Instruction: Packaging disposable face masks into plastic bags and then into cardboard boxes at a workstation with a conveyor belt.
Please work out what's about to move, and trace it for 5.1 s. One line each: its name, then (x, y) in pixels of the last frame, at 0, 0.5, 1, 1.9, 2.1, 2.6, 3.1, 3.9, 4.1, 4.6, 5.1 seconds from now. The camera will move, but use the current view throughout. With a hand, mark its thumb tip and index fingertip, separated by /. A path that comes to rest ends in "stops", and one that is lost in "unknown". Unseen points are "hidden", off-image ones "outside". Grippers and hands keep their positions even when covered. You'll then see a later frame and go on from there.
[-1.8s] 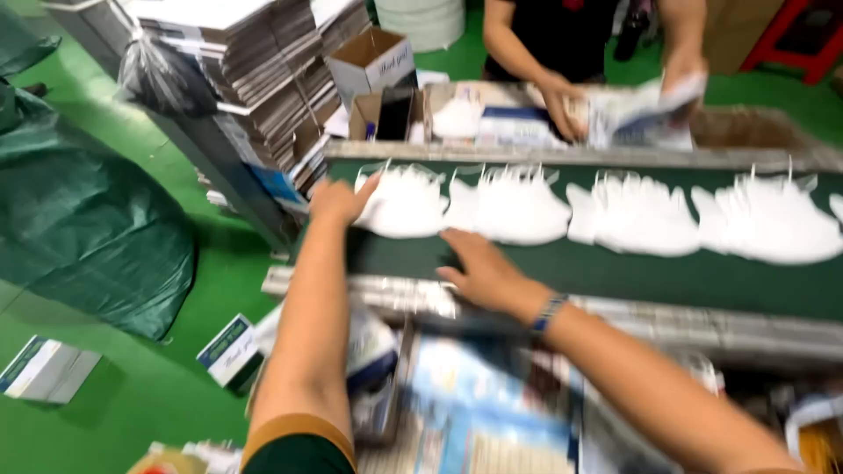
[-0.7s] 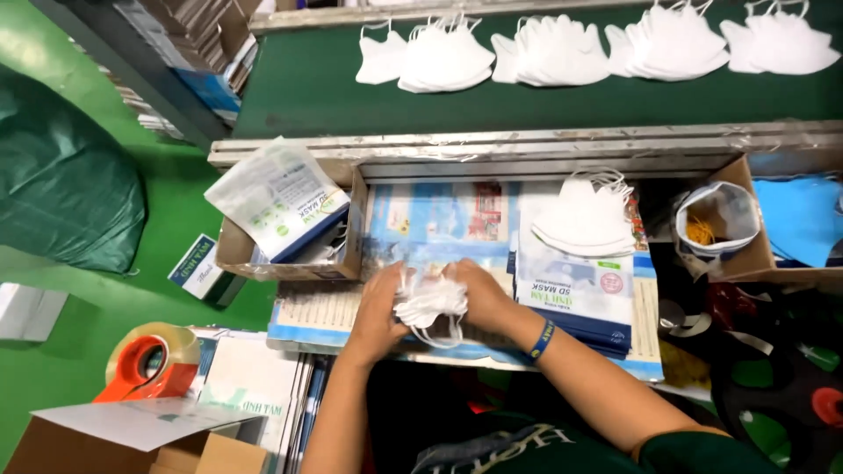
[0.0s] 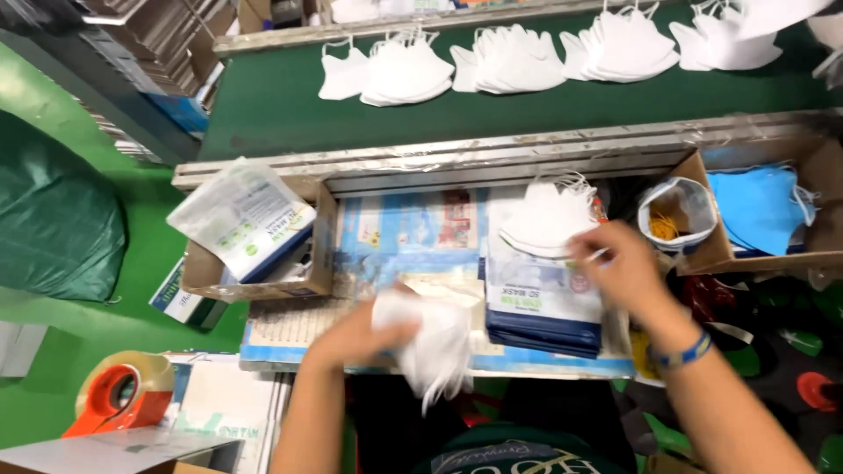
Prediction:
stack of white masks: (428, 342) (520, 260) (432, 301) (444, 386) (554, 406) (547, 415) (495, 324) hidden hidden hidden hidden
stack of white masks: (547, 221) (547, 221) (523, 208) (382, 226) stops
white and blue mask pouch: (543, 282) (543, 282) (543, 282) (543, 282) (543, 282) (566, 273) (556, 283) (512, 344) (548, 414) (505, 385) (472, 362)
left hand: (414, 331)/(419, 312) (520, 248)/(522, 241) (458, 278)/(470, 258) (425, 393)/(434, 327) (543, 407)/(549, 384) (526, 413)/(518, 402) (485, 317)/(494, 290) (506, 371)/(515, 343) (531, 407)/(543, 381) (470, 372)/(465, 360) (443, 334)/(431, 329)
right hand: (570, 256)/(572, 248) (554, 215)/(582, 235) (537, 217)/(543, 194) (505, 254)/(506, 251) (570, 327)/(569, 320) (563, 310)/(558, 295) (543, 288)/(523, 280) (495, 429)/(455, 409) (522, 411)/(495, 371) (507, 352)/(502, 346) (489, 321)/(483, 314)

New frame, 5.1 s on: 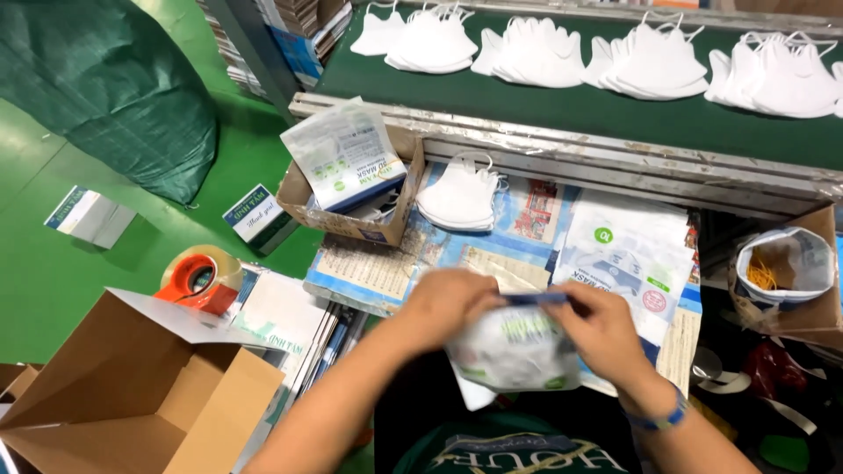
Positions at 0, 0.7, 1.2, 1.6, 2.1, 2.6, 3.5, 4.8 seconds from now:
stack of white masks: (458, 198) (465, 212) (507, 219) (364, 262) (548, 408) (554, 414) (550, 299) hidden
white and blue mask pouch: (516, 342) (496, 315) (496, 315) (475, 278) (467, 227) stops
white and blue mask pouch: (622, 276) (622, 276) (622, 276) (622, 276) (622, 276) (618, 283) (658, 303) (559, 355)
left hand: (501, 305)/(489, 298) (465, 230)/(438, 194) (470, 250)/(461, 202) (346, 273)/(357, 249) (526, 404)/(538, 387) (547, 410)/(552, 386) (537, 282)/(558, 262) (523, 342)/(510, 275)
right hand: (548, 307)/(542, 299) (463, 226)/(479, 212) (492, 250)/(494, 222) (494, 331)/(483, 298) (594, 330)/(595, 320) (580, 328)/(588, 306) (594, 283)/(600, 252) (553, 337)/(549, 328)

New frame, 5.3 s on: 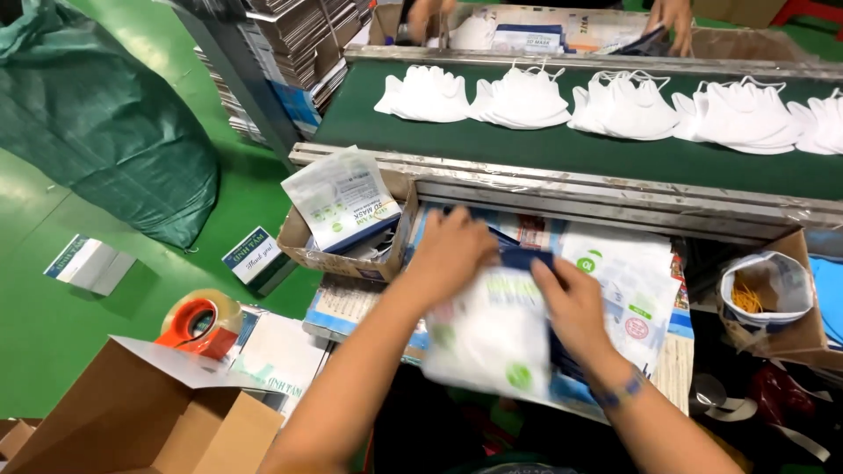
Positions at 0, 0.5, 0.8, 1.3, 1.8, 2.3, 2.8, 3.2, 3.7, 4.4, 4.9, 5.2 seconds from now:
stack of white masks: (520, 101) (520, 101) (520, 101) (502, 204) (462, 357) (487, 365) (539, 431) (550, 427) (533, 331) (491, 308) hidden hidden
white and blue mask pouch: (490, 323) (453, 244) stops
white and blue mask pouch: (626, 303) (626, 303) (626, 303) (626, 303) (626, 303) (626, 303) (626, 303) (596, 297) (597, 303) (535, 293) (536, 353) (555, 472)
left hand: (494, 261)/(490, 256) (477, 106)/(468, 132) (486, 100)/(459, 109) (494, 223)/(481, 171) (456, 351)/(452, 314) (463, 388)/(468, 361) (524, 426)/(523, 408) (550, 417)/(549, 395) (532, 316)/(550, 291) (492, 288)/(493, 285) (520, 366)/(540, 360) outside
right hand: (536, 268)/(531, 278) (531, 161)/(547, 128) (517, 158)/(555, 124) (537, 214)/(530, 186) (474, 357)/(469, 331) (502, 386)/(497, 367) (568, 347)/(576, 335) (577, 318)/(572, 296) (584, 298)/(574, 283) (518, 332)/(517, 291) (507, 419)/(491, 376) (545, 472)/(528, 430)

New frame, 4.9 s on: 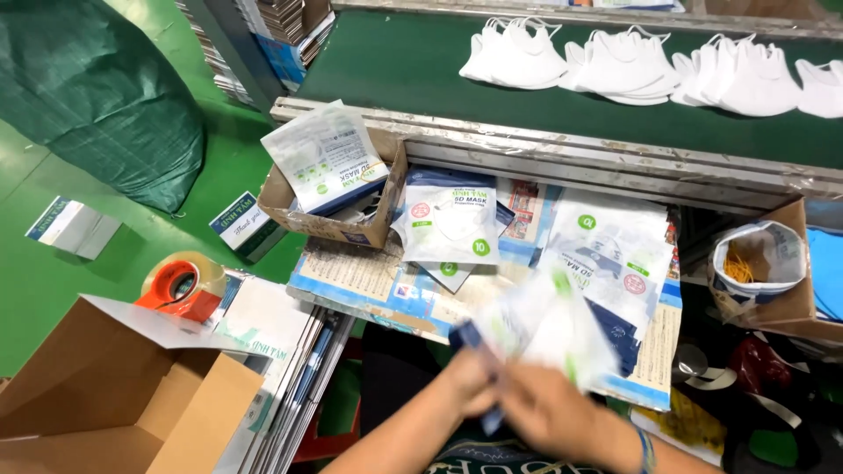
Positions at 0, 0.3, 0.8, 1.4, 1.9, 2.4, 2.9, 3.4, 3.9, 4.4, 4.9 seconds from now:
stack of white masks: (619, 68) (619, 68) (619, 68) (619, 68) (619, 68) (619, 68) (578, 77) (468, 302) (460, 315) (467, 334) (510, 392)
white and blue mask pouch: (540, 332) (556, 449) (527, 390) (444, 214) (448, 228) (438, 205) stops
left hand: (520, 344)/(540, 338) (543, 466)/(557, 459) (509, 371)/(499, 367) (454, 224)/(443, 191) (458, 248)/(457, 214) (503, 133)/(489, 101) (573, 80)/(553, 52) (455, 301)/(456, 276) (452, 314)/(449, 286) (441, 346)/(455, 315) (492, 363)/(506, 324)
right hand: (508, 397)/(493, 355) (546, 449)/(529, 408) (547, 372)/(543, 368) (472, 211)/(491, 214) (478, 248)/(491, 229) (579, 126)/(622, 88) (594, 111)/(605, 102) (475, 312)/(465, 284) (467, 326)/(481, 312) (468, 363)/(461, 329) (576, 304)/(582, 297)

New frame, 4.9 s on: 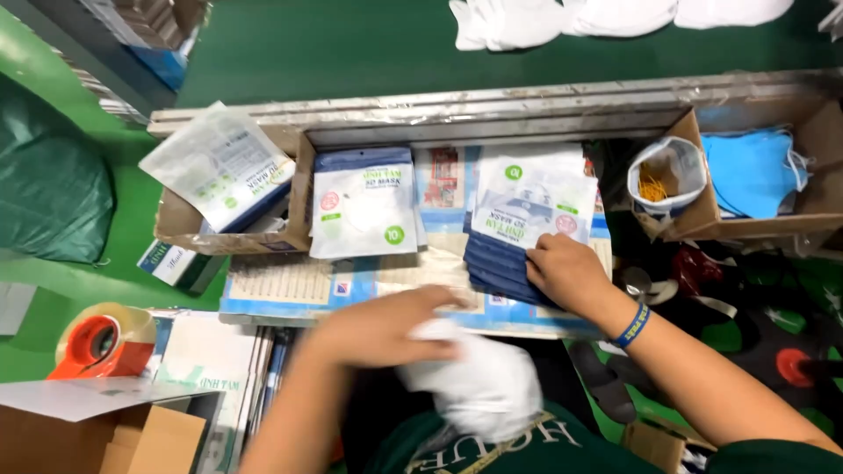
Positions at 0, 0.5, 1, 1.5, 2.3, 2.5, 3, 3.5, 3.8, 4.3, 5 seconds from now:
stack of white masks: (477, 382) (523, 348) (484, 293) (458, 266) hidden hidden hidden hidden hidden hidden hidden
stack of white masks: (619, 16) (619, 16) (619, 16) (619, 16) (619, 16) (619, 16) (619, 16) (619, 16) (619, 16) outside (388, 329)
white and blue mask pouch: (529, 217) (525, 225) (532, 232) (506, 218) (501, 358) (485, 357) (411, 281) (377, 209) (349, 207) stops
left hand: (453, 357)/(461, 311) (521, 333)/(522, 315) (475, 275)/(492, 253) (463, 250)/(468, 245) (475, 378)/(483, 354) (455, 347)/(434, 301) (385, 227)/(384, 226) (387, 201)/(356, 170) (434, 75)/(414, 52) (499, 44)/(470, 16) (397, 317)/(386, 285)
right hand: (528, 270)/(532, 262) (524, 249)/(514, 227) (528, 256)/(516, 242) (479, 278)/(475, 234) (500, 367)/(490, 350) (487, 333)/(486, 325) (444, 207)/(441, 214) (431, 186)/(442, 131) (517, 67)/(537, 36) (532, 49)/(553, 36) (431, 317)/(425, 301)

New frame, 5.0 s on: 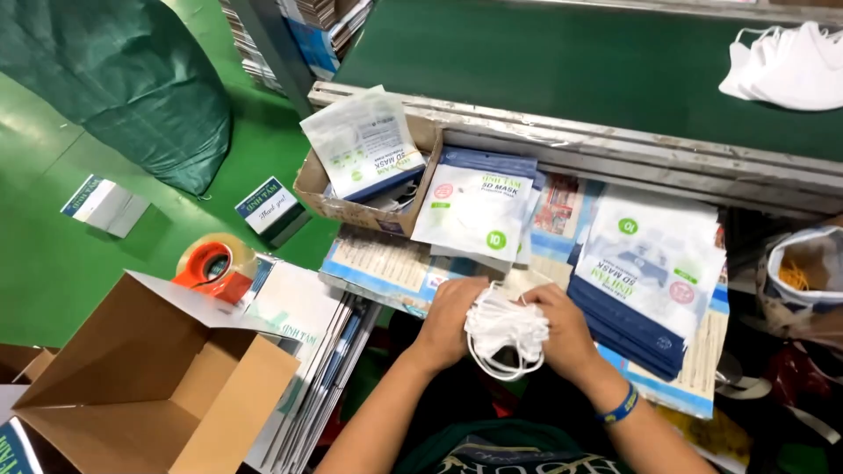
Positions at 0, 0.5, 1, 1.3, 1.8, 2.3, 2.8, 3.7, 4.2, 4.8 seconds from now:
stack of white masks: (504, 327) (535, 314) (527, 363) (609, 409) (652, 363) (591, 307) (502, 254) hidden hidden hidden
white and blue mask pouch: (643, 274) (643, 274) (643, 274) (649, 271) (655, 269) (699, 280) (588, 226) (549, 411) (558, 372) (483, 205)
left hand: (485, 318)/(486, 284) (488, 332)/(485, 267) (455, 340)/(449, 328) (589, 393)/(593, 376) (587, 346)/(610, 330) (571, 279)/(592, 256) (531, 241)/(530, 232) (554, 426)/(558, 422) (533, 354)/(530, 347) (479, 199)/(458, 168)
right hand: (514, 328)/(512, 311) (510, 339)/(509, 313) (636, 326)/(638, 311) (637, 319)/(646, 316) (662, 291)/(640, 278) (628, 273)/(632, 242) (548, 276)/(545, 240) (545, 422)/(524, 352) (568, 354)/(561, 348) (517, 175)/(545, 169)

